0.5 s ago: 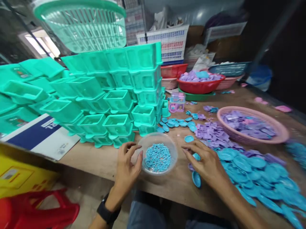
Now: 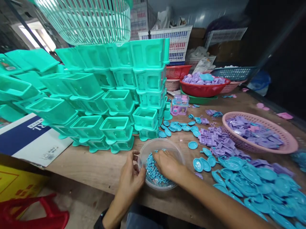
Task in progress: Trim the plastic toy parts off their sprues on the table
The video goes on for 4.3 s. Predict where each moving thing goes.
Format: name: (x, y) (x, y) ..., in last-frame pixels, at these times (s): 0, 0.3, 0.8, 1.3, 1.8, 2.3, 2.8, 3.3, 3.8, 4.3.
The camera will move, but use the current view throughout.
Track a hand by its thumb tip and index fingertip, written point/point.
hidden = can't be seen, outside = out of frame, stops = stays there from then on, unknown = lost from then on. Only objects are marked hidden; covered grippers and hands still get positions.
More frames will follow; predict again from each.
clear plastic bowl of small blue parts: (161, 164) (149, 164) (141, 159) stops
bunch of small blue plastic hooks: hidden (156, 161) (183, 160) (183, 165) stops
blue oval plastic toy piece: (193, 145) (193, 145) (193, 145) (193, 145) (193, 145) (188, 158) (178, 183) (186, 189) (190, 193) (190, 199)
left hand: (144, 164)/(140, 155) (134, 163)/(133, 155) (122, 158)/(119, 154) (182, 168)/(185, 159) (191, 148)/(189, 142) (185, 159)/(187, 158) (175, 183)/(179, 181) (182, 185)/(185, 188) (186, 188)/(187, 195) (184, 195)/(185, 201)
right hand: (159, 162)/(154, 163) (156, 164)/(154, 164) (186, 161)/(181, 158) (189, 158)/(188, 160) (194, 165)/(191, 167) (198, 165)/(192, 165) (193, 169)/(186, 168) (190, 176)/(190, 175) (187, 179)/(187, 178) (191, 187)/(188, 187)

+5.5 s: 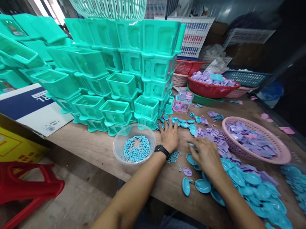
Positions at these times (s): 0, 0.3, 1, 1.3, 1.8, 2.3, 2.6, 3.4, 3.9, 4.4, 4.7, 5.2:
blue oval plastic toy piece: hidden (180, 137) (186, 133) (191, 140) (186, 150) (187, 151) hidden hidden hidden hidden hidden hidden
blue oval plastic toy piece: hidden hidden hidden hidden hidden hidden hidden (172, 142) (171, 144) (180, 147) (182, 149) (183, 149)
left hand: (175, 133)/(176, 122) (173, 143)/(174, 141) (187, 135)/(181, 133) (185, 139)/(189, 137) (184, 150)/(187, 149) (185, 152)/(188, 155) (188, 154)/(190, 157) (172, 144)/(174, 142) (167, 145)/(171, 141) (181, 148)/(179, 144) (180, 149)/(183, 146) (181, 150)/(186, 151)
right hand: (190, 145)/(187, 143) (183, 152)/(179, 154) (199, 154)/(198, 156) (206, 151)/(205, 153) (193, 155)/(190, 153) (191, 154)/(188, 155) (193, 150)/(191, 153) (179, 155)/(176, 154) (181, 155)/(183, 157) (187, 153)/(185, 149) (186, 151)/(184, 149) (186, 150)/(184, 151)

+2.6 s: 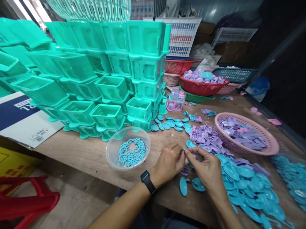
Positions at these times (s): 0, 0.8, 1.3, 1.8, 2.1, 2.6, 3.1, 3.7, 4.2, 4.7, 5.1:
blue oval plastic toy piece: hidden (168, 143) (166, 144) (175, 147) (176, 149) (178, 149) (179, 148) (183, 150) hidden hidden hidden
blue oval plastic toy piece: hidden (177, 131) (177, 131) (177, 131) (177, 131) (177, 131) (177, 131) (177, 131) (177, 136) (177, 143) (183, 151)
left hand: (183, 153)/(185, 156) (167, 144)/(170, 143) (162, 146)/(166, 141) (176, 148)/(174, 144) (175, 149)/(177, 146) (176, 150)/(181, 151) (175, 149)/(179, 149) (184, 150)/(187, 150) (178, 132)/(177, 131) (175, 142)/(178, 140) (181, 149)/(183, 147)
right hand: (187, 150)/(186, 153) (175, 155)/(172, 154) (177, 155)/(178, 157) (182, 153)/(180, 149) (180, 151)/(179, 149) (181, 150)/(179, 151) (182, 149)/(180, 150) (188, 146)/(187, 150) (187, 158)/(185, 161) (183, 158)/(181, 158) (189, 155)/(186, 153)

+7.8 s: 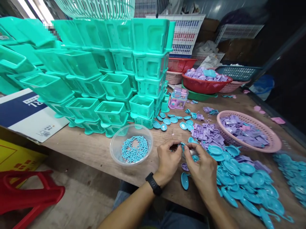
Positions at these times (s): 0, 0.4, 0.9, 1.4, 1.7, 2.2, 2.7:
blue oval plastic toy piece: (164, 127) (164, 127) (164, 127) (164, 127) (169, 125) (174, 127) (190, 138)
left hand: (180, 146)/(183, 143) (178, 146)/(184, 145) (177, 135)/(178, 127) (169, 131)/(167, 132) (167, 130)/(166, 126) (170, 128)/(168, 126) (181, 138)/(185, 137)
right hand: (186, 147)/(184, 149) (185, 147)/(183, 149) (206, 142)/(203, 143) (174, 149)/(171, 149) (177, 149)/(175, 150) (188, 151)/(188, 149) (195, 145)/(194, 145)

